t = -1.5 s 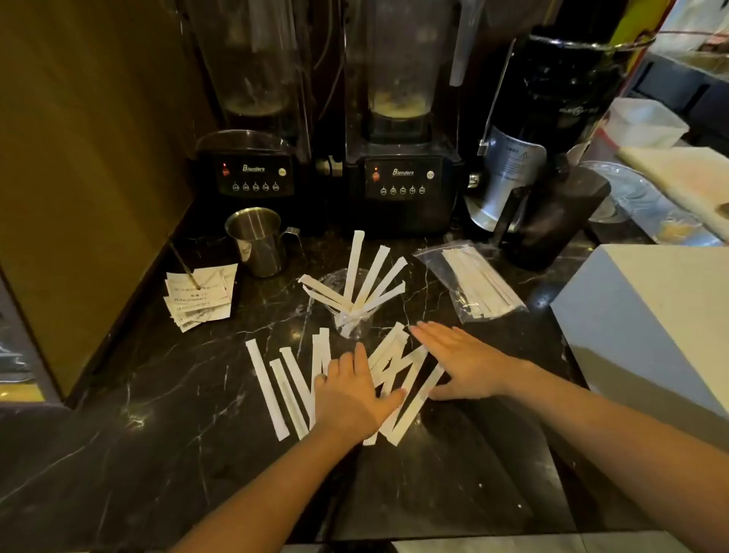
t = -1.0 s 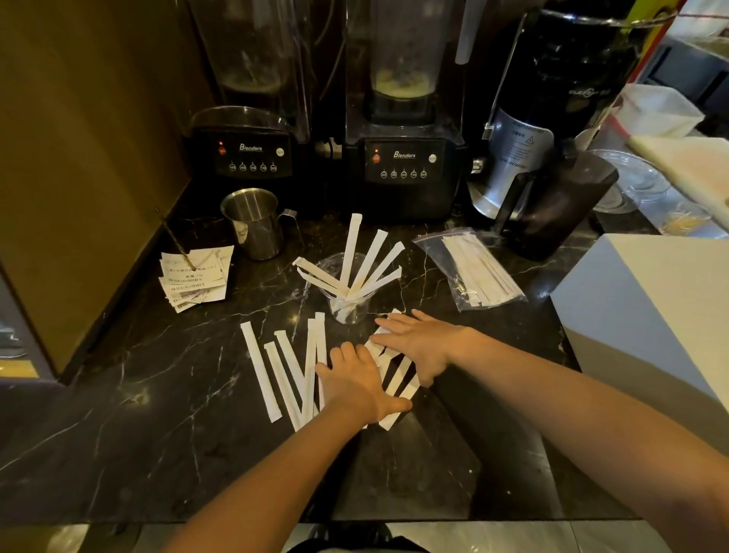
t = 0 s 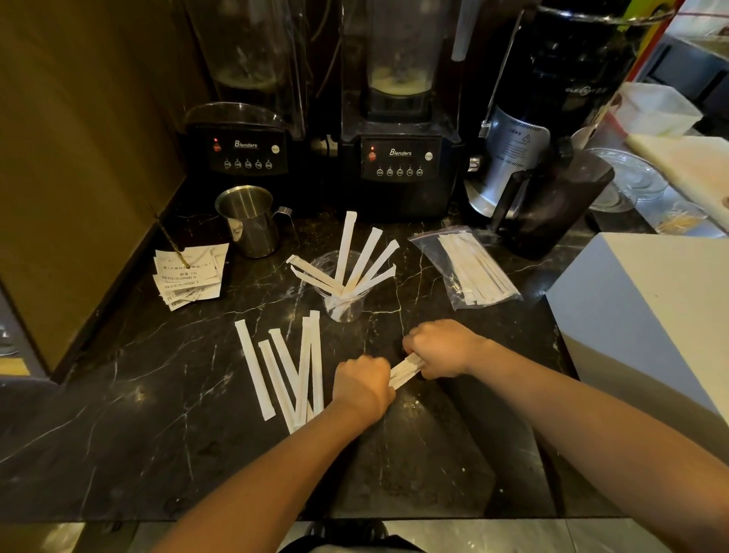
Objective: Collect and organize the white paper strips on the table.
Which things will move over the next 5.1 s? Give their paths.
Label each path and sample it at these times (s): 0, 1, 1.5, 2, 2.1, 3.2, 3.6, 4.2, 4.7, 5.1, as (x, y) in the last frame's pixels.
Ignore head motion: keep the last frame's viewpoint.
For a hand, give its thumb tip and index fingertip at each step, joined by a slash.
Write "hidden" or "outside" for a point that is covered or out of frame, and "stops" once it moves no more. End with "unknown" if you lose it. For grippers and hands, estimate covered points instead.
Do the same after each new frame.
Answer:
bunch of white paper strips: (402, 372) (312, 324) (234, 336) (210, 347) (211, 351) (193, 371) (215, 373) (223, 348) (233, 324) (232, 305)
bunch of white paper strips: (286, 372) (286, 372) (286, 372) (286, 372) (276, 380) (281, 375) (291, 355) (234, 322) (218, 324) (217, 303)
left hand: (393, 383)/(380, 369) (300, 321)/(293, 287) (235, 302)/(250, 297) (205, 301)/(216, 319) (205, 307)/(213, 324) (193, 330)/(197, 350) (217, 330)/(220, 345) (211, 302)/(238, 317) (242, 299)/(249, 294) (242, 283)/(254, 277)
right hand: (418, 364)/(407, 348) (345, 335)/(348, 327) (218, 363)/(213, 361) (229, 365)/(259, 340) (256, 353)/(303, 328) (274, 370)/(283, 341) (300, 358)/(302, 348) (236, 317)/(226, 333) (218, 325)/(229, 310) (221, 335)/(236, 286)

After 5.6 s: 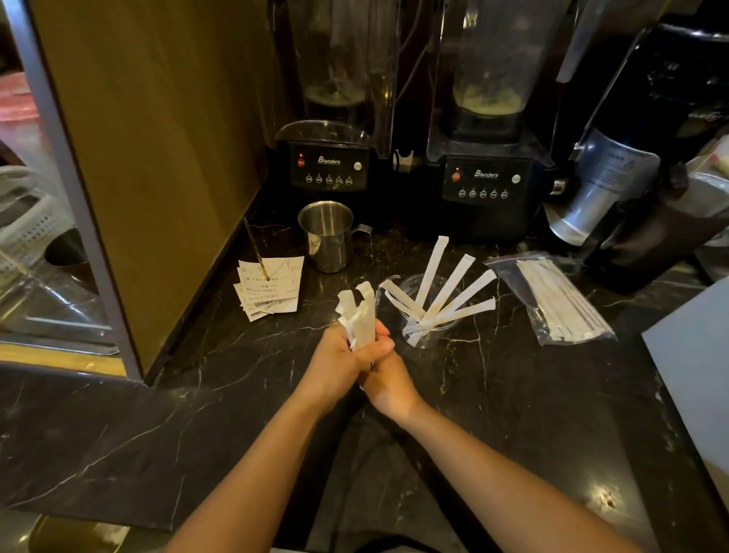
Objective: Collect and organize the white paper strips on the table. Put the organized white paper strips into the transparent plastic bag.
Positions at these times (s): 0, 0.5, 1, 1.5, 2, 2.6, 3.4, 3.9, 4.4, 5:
bunch of white paper strips: (361, 328) (364, 341) (432, 244) (435, 283) (430, 299) stops
bunch of white paper strips: (363, 328) (367, 339) (439, 241) (441, 280) (436, 296) hidden hidden hidden hidden hidden
transparent zip plastic bag: (554, 299) (554, 299) (554, 299) (554, 299) (554, 299) (554, 299) (549, 295) (538, 300) (552, 304) (569, 355)
stack of white paper strips: (560, 300) (560, 300) (560, 300) (560, 300) (560, 300) (560, 300) (560, 296) (549, 299) (565, 308) (580, 367)
left hand: (391, 339)/(391, 333) (396, 348)/(397, 325) (474, 188)/(485, 152) (458, 238)/(468, 227) (439, 255)/(443, 222) (457, 249)/(454, 207) (549, 294)/(512, 275) (537, 294)/(511, 286) (544, 301)/(539, 286) (549, 346)/(553, 333)
right hand: (355, 356)/(344, 339) (365, 341)/(352, 331) (400, 252)/(391, 248) (415, 263)/(414, 247) (438, 263)/(431, 240) (440, 272)/(455, 219) (591, 290)/(610, 288) (569, 299)/(583, 296) (576, 312)/(581, 311) (598, 343)/(613, 316)

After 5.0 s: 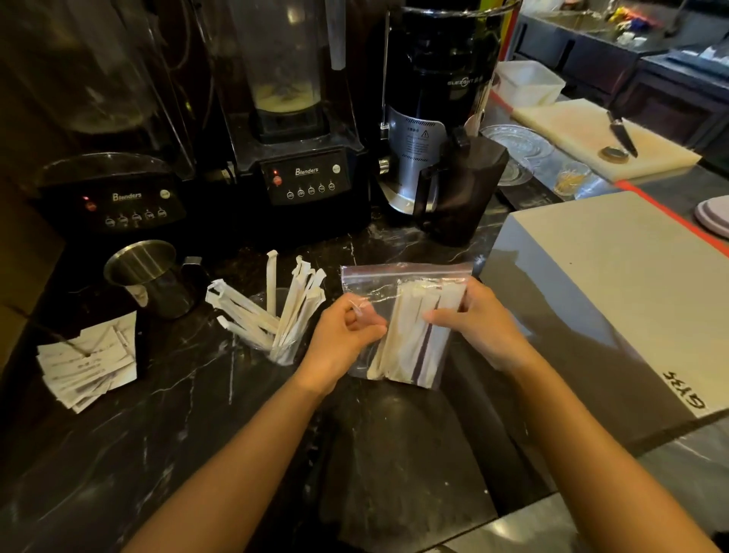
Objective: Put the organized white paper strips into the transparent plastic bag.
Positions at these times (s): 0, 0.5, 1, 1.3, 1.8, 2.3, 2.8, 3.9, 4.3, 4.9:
transparent zip plastic bag: (408, 325) (410, 345) (414, 341) (408, 341) (409, 339) (413, 335) (413, 336) (400, 302) (444, 331) (370, 232)
stack of white paper strips: (417, 333) (417, 354) (415, 375) (411, 379) (411, 371) (412, 367) (415, 365) (388, 322) (434, 337) (375, 224)
left hand: (386, 324)/(382, 313) (377, 295)/(374, 281) (421, 279)/(428, 316) (427, 297)/(435, 328) (419, 300)/(429, 322) (415, 297)/(420, 319) (410, 297)/(410, 325) (405, 239)/(396, 266) (468, 273)/(438, 292) (310, 192)/(317, 194)
right hand: (421, 308)/(424, 280) (417, 307)/(419, 312) (402, 313)/(408, 324) (393, 333)/(409, 335) (404, 308)/(421, 338) (404, 302)/(420, 334) (417, 297)/(421, 332) (494, 320)/(466, 307) (463, 271)/(402, 296) (405, 202)/(358, 185)

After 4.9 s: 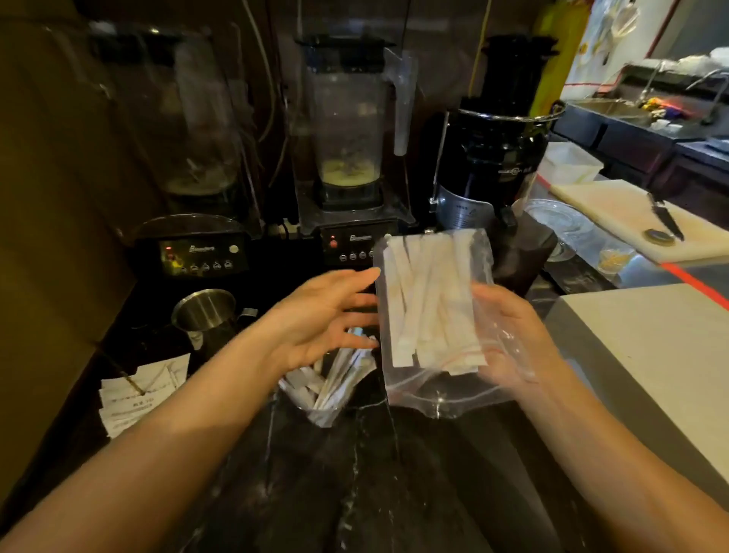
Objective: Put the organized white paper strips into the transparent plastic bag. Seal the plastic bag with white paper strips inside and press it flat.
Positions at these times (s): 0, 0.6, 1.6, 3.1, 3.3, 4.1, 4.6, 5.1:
transparent zip plastic bag: (442, 322) (322, 276) (326, 273) (456, 349) (444, 361) (437, 366) (435, 363) (426, 370)
stack of white paper strips: (433, 302) (328, 308) (331, 357) stops
left hand: (384, 276)/(380, 269) (329, 270)/(328, 228) (306, 253)/(318, 239) (421, 349)/(422, 335) (415, 366)/(417, 353) (469, 403)/(479, 383) (460, 393)/(464, 382) (419, 358)/(403, 332)
right hand: (480, 299)/(427, 271) (316, 274)/(302, 234) (330, 259)/(329, 219) (498, 354)/(488, 343) (481, 367)/(480, 338) (460, 322)/(444, 323) (445, 320)/(440, 311) (424, 357)/(427, 329)

